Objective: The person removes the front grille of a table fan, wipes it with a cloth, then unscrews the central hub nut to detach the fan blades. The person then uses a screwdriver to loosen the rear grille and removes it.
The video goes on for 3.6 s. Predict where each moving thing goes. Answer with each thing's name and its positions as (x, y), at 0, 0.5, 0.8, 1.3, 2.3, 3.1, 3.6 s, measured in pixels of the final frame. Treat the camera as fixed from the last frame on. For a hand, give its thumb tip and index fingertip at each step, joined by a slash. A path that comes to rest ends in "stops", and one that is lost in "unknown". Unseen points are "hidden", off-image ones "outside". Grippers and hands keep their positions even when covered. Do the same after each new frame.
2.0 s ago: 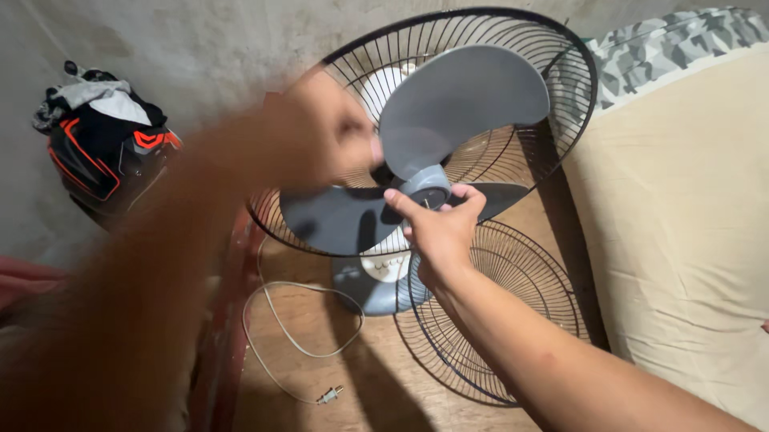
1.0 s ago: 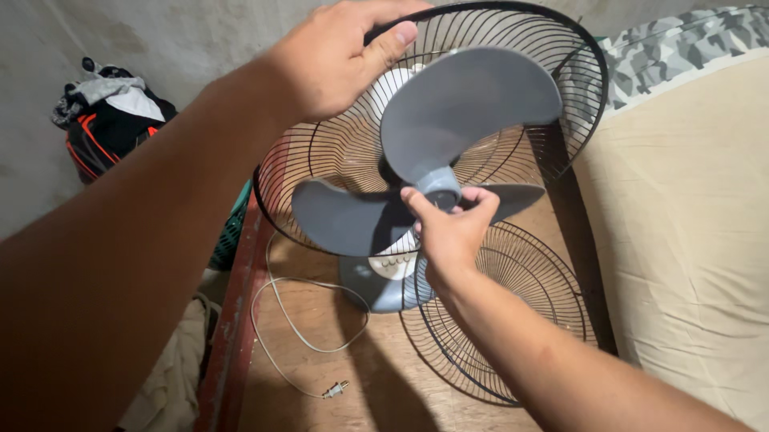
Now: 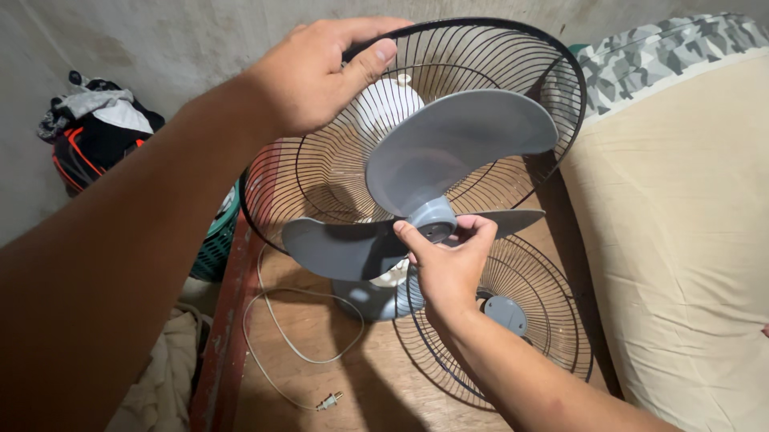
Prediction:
gray three-blade fan propeller: (433, 223) (432, 224) (432, 225) (433, 231) (518, 296) (554, 297) (536, 304)
left hand: (390, 51)/(407, 30) (385, 52)/(403, 31) (382, 48)/(402, 28) (381, 48)/(402, 30) (378, 51)/(400, 29) (375, 49)/(391, 38) (367, 43)/(350, 58)
right hand: (400, 224)/(455, 219) (399, 229)/(456, 223) (400, 231)/(457, 224) (399, 238)/(456, 230) (511, 306)/(541, 283) (588, 311)/(544, 295) (575, 317)/(521, 303)

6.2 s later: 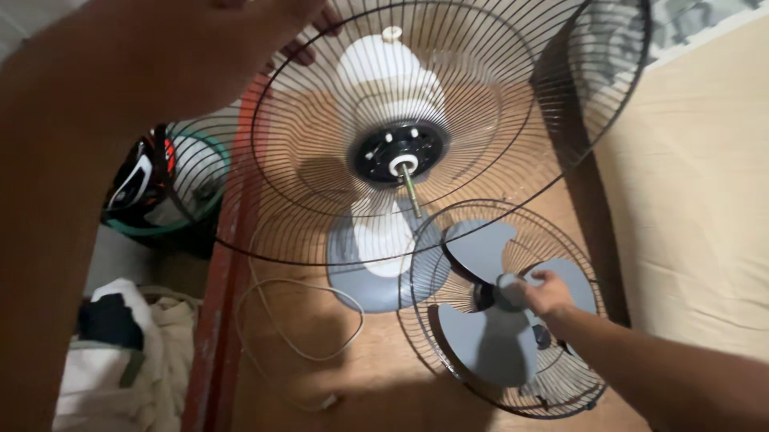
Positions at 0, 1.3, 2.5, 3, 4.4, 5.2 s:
gray three-blade fan propeller: (511, 295) (514, 364) stops
black plastic hub nut: (402, 161) (406, 177) (403, 160) stops
black wire rear fan grille: hidden (401, 154) (399, 132) stops
right hand: (514, 280)/(529, 273) (431, 163)/(388, 182) (432, 135)/(400, 174) (433, 140)/(392, 170) (428, 140)/(392, 168) (423, 132)/(400, 167)

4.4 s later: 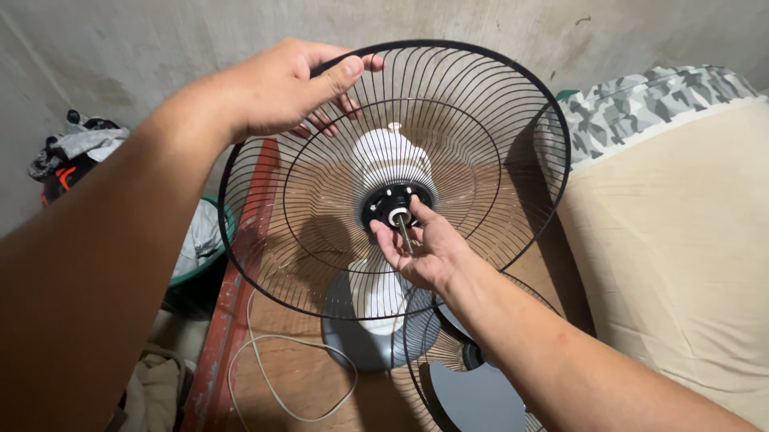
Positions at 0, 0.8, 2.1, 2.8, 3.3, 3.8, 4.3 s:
right hand: (416, 196)/(387, 218) (412, 191)/(394, 219) (388, 201)/(426, 209) (421, 196)/(390, 227) (398, 197)/(399, 213) (400, 198)/(416, 213) (407, 205)/(387, 221)

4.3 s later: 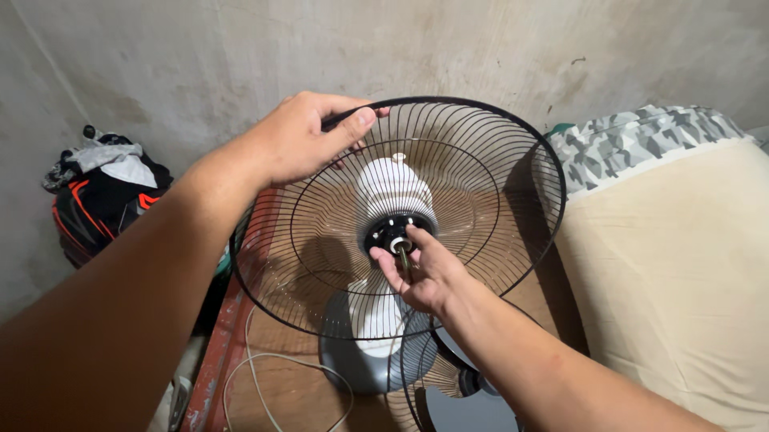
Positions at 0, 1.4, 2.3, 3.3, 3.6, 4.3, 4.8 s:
right hand: (408, 230)/(388, 246) (418, 233)/(390, 252) (420, 232)/(388, 251) (418, 234)/(387, 252) (411, 228)/(400, 250) (405, 225)/(396, 248) (422, 236)/(390, 248)

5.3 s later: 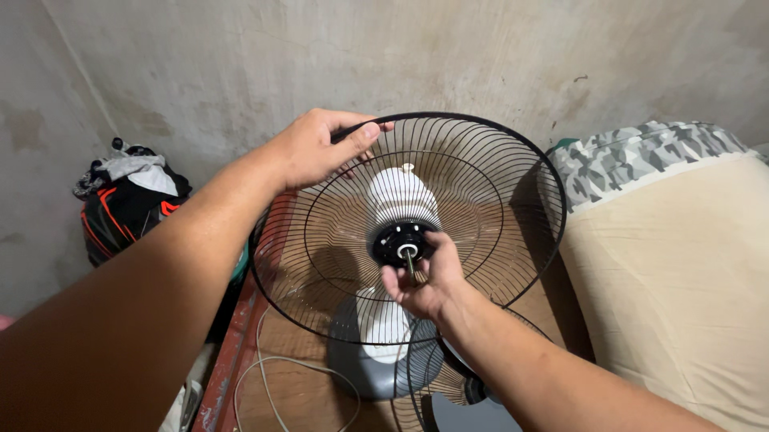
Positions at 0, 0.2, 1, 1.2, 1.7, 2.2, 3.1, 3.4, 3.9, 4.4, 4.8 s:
right hand: (426, 238)/(404, 255) (427, 245)/(385, 255) (459, 243)/(440, 250) (441, 252)/(413, 262) (430, 249)/(397, 259) (412, 232)/(405, 254) (425, 239)/(408, 251) (416, 234)/(408, 255) (410, 235)/(400, 254) (427, 240)/(389, 258) (424, 242)/(418, 252)

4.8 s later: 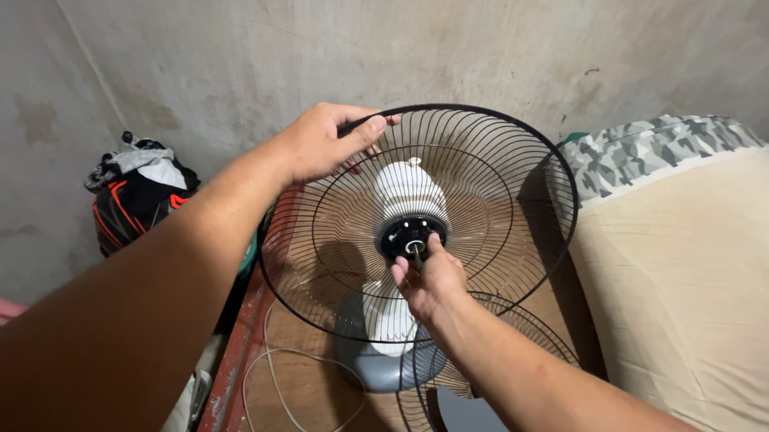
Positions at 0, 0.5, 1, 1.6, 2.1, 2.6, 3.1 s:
right hand: (431, 238)/(425, 247) (422, 232)/(412, 249) (412, 235)/(426, 243) (411, 233)/(428, 241) (447, 242)/(420, 255) (417, 235)/(423, 242) (423, 245)/(421, 245)

